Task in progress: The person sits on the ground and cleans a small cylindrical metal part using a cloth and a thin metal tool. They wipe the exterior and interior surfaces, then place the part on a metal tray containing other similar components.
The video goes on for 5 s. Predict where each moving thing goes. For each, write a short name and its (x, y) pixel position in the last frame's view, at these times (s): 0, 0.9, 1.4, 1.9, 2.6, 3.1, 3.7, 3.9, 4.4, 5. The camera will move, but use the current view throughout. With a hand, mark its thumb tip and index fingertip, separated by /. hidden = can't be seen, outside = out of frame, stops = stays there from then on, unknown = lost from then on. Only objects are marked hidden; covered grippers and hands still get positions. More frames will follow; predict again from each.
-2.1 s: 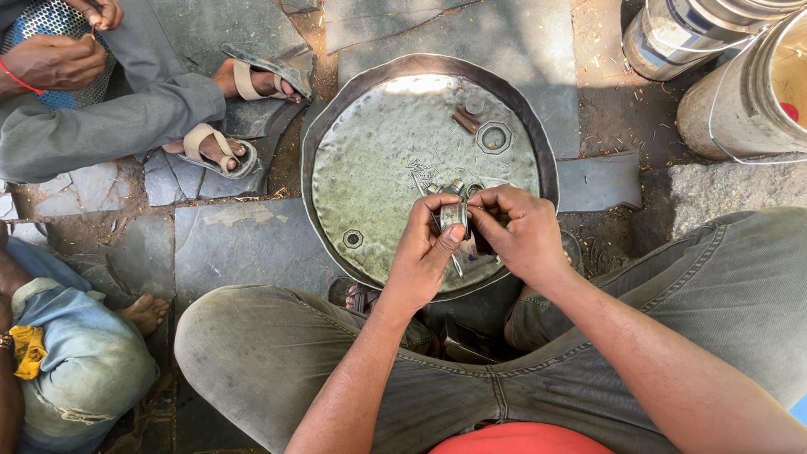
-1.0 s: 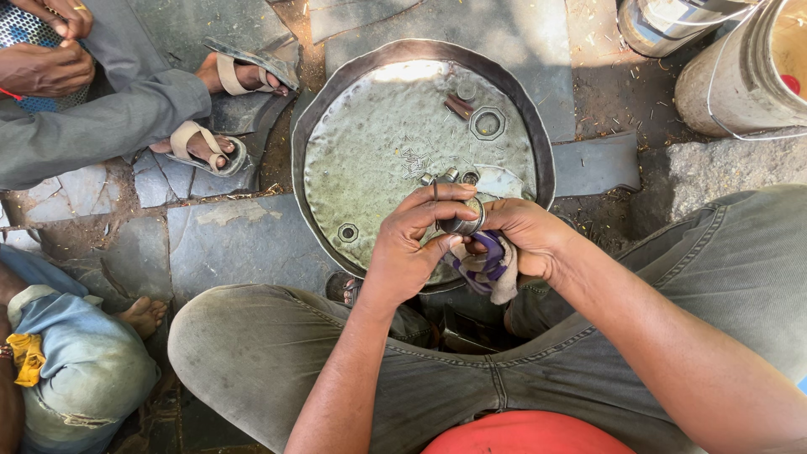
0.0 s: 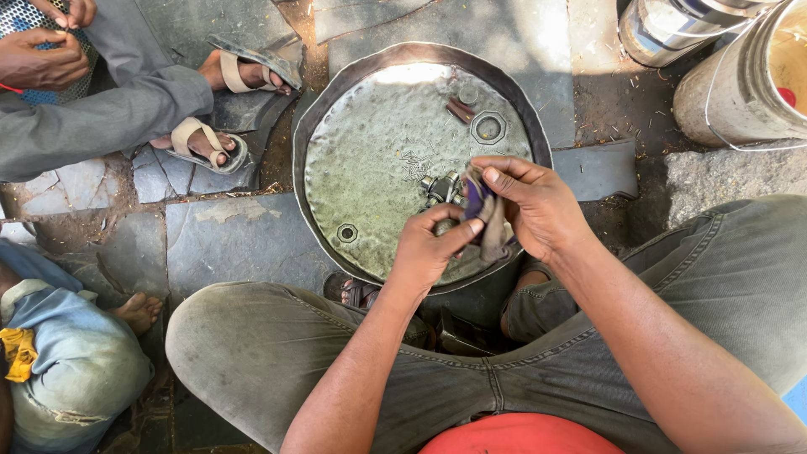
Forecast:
small cylindrical metal bearing cup: (451, 224) (420, 221) (442, 229) (462, 235) (416, 222) (415, 224) (352, 203) (377, 197) (436, 209) (443, 224)
beige and purple striped cloth: (484, 214) (477, 181) (516, 199) (522, 196) (438, 178) (437, 199) (430, 191) (451, 193) (468, 188) (462, 216)
thin metal rod tool: hidden hidden hidden hidden (421, 237) (420, 240) (356, 208) (389, 230) (431, 240) hidden
left hand: (479, 225)/(475, 224) (423, 187)/(428, 189) (483, 234)/(473, 203) (495, 241)/(487, 230) (418, 189)/(422, 199) (416, 192)/(414, 202) (342, 170)/(343, 173) (353, 173)/(371, 169) (424, 181)/(440, 194) (425, 186)/(456, 215)
right hand: (492, 172)/(478, 165) (531, 152)/(530, 147) (546, 155)/(533, 147) (528, 155)/(519, 153) (449, 220)/(469, 198) (465, 207)/(474, 186) (474, 197)/(468, 199) (494, 190)/(487, 182) (461, 207)/(451, 186) (460, 221)/(454, 207)

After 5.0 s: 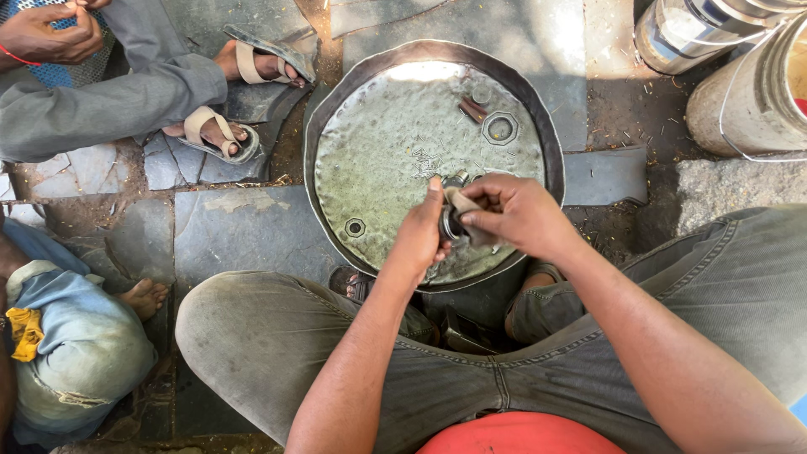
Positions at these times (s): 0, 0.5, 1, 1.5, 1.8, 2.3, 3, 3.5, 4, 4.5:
small cylindrical metal bearing cup: (450, 222) (450, 227) (448, 230) (455, 243) (456, 242) (459, 236) (460, 232) (464, 213) (458, 236) (461, 247)
beige and purple striped cloth: (469, 214) (447, 195) (459, 212) (469, 237) (461, 215) (455, 201) (442, 196) (441, 209) (442, 204) (466, 273)
left hand: (434, 184)/(463, 214) (437, 188)/(456, 221) (442, 197)/(458, 225) (448, 214)/(457, 236) (449, 228)/(447, 224) (451, 204)/(449, 226) (455, 200)/(452, 207) (386, 182)/(382, 214) (451, 201)/(444, 239) (456, 213)/(450, 236)
right hand: (467, 220)/(462, 205) (464, 226)/(462, 211) (462, 237)/(453, 225) (462, 237)/(465, 223) (464, 237)/(468, 221) (466, 232)/(478, 229) (465, 223)/(466, 209) (482, 209)/(484, 195) (472, 229)/(469, 214) (466, 237)/(477, 234)

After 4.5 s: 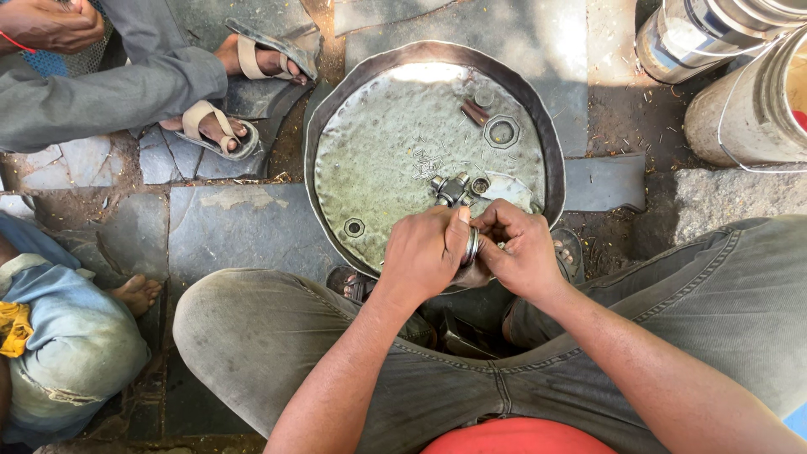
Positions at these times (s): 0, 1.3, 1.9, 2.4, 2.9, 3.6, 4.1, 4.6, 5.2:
small cylindrical metal bearing cup: (468, 246) (465, 233) (480, 242) (461, 238) (480, 237) (430, 202) (429, 200) (418, 202) (424, 215)
beige and purple striped cloth: (473, 272) (468, 249) (471, 286) (468, 253) (485, 254) (471, 248) (466, 254) (463, 238) (460, 250)
left hand: (465, 212)/(457, 234) (460, 206)/(447, 234) (486, 228)/(457, 232) (460, 205)/(456, 228) (481, 212)/(463, 232) (397, 176)/(437, 200) (396, 171)/(442, 196) (380, 173)/(428, 209) (395, 180)/(435, 223)
right hand: (473, 236)/(483, 233) (478, 229)/(484, 220) (469, 242)/(475, 243) (477, 239)/(478, 226) (487, 232)/(496, 224) (479, 224)/(475, 214) (495, 249)/(487, 237) (501, 229)/(491, 221) (495, 253)/(485, 245)

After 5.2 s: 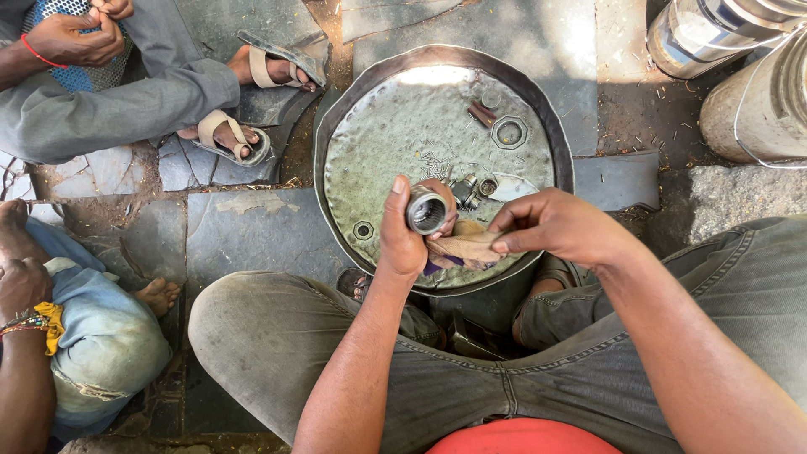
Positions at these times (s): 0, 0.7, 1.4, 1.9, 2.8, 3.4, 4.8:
small cylindrical metal bearing cup: (426, 212) (454, 212) (449, 213) (457, 219) (465, 212) (449, 217) (428, 203)
beige and purple striped cloth: (463, 246) (484, 223) (462, 233) (477, 281) (495, 289) (507, 233) (480, 198)
thin metal rod tool: hidden hidden hidden hidden hidden (448, 255) (438, 233)
left hand: (397, 177)/(437, 220) (432, 180)/(459, 209) (436, 184)/(435, 222) (456, 195)/(450, 206) (461, 216)/(458, 199) (428, 182)/(458, 197) (396, 178)/(429, 184)
right hand: (499, 249)/(489, 241) (485, 224)/(478, 207) (472, 245)/(460, 214) (463, 256)/(468, 244) (511, 241)/(466, 229) (527, 215)/(506, 174) (526, 193)/(523, 177)

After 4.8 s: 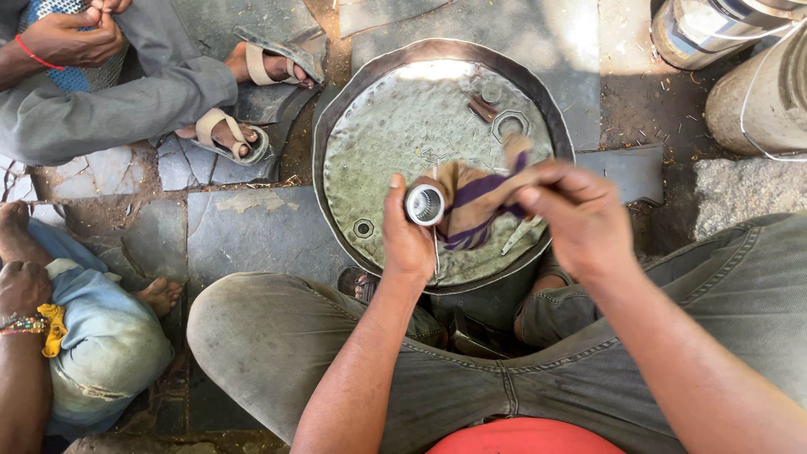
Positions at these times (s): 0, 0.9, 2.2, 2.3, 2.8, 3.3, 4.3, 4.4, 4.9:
small cylindrical metal bearing cup: (425, 204) (442, 220) (399, 213) (398, 214) (439, 219) (456, 225) (448, 230) (453, 230) (484, 215)
beige and purple striped cloth: (477, 199) (468, 215) (470, 216) (470, 217) (473, 220) (468, 229) (448, 259) (453, 256) (428, 216)
left hand: (393, 180)/(426, 185) (423, 191)/(457, 203) (369, 183)/(414, 212) (367, 183)/(413, 213) (411, 191)/(449, 210) (432, 199)/(457, 209) (434, 198)/(450, 222) (436, 199)/(451, 220) (476, 205)/(482, 200)
right hand: (523, 193)/(519, 178) (468, 250)/(457, 223) (539, 243)/(534, 224) (545, 242)/(528, 221) (488, 228)/(492, 221) (491, 243)/(464, 224) (476, 288)/(465, 282) (476, 287)/(462, 281) (495, 222)/(499, 210)

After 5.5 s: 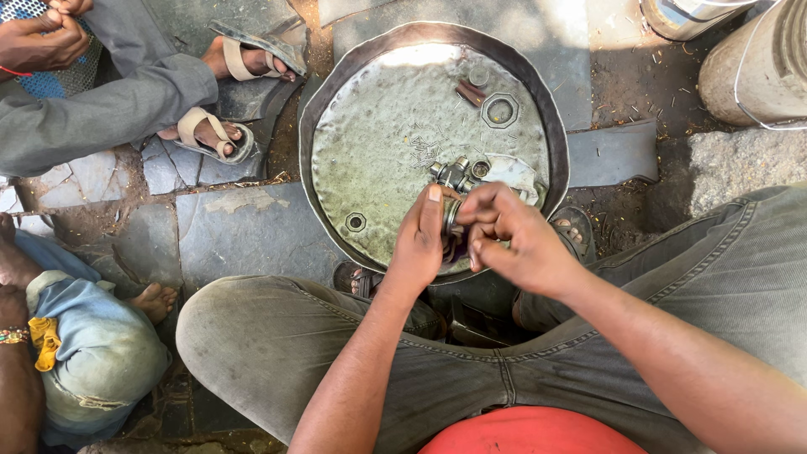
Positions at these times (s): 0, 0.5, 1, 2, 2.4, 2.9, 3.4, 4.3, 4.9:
small cylindrical metal bearing cup: (450, 217) (472, 193) (456, 210) (447, 195) (439, 197) (469, 217) (476, 219) (472, 206) (463, 218)
beige and purple striped cloth: (451, 240) (474, 224) (462, 229) (470, 229) (480, 214) (468, 243) (473, 246) (419, 223) (457, 241)
left hand: (431, 191)/(456, 202) (460, 195)/(472, 167) (439, 193)/(456, 194) (413, 175)/(454, 170) (409, 172)/(453, 173) (455, 190)/(485, 191) (465, 202)/(483, 199) (466, 200)/(472, 190) (453, 189)/(460, 199)
right hand: (477, 243)/(466, 210) (489, 201)/(502, 175) (465, 237)/(472, 210) (481, 214)/(482, 191) (511, 186)/(509, 173) (484, 222)/(479, 216) (484, 213)/(503, 205) (482, 209)/(491, 214) (479, 214)/(477, 202)

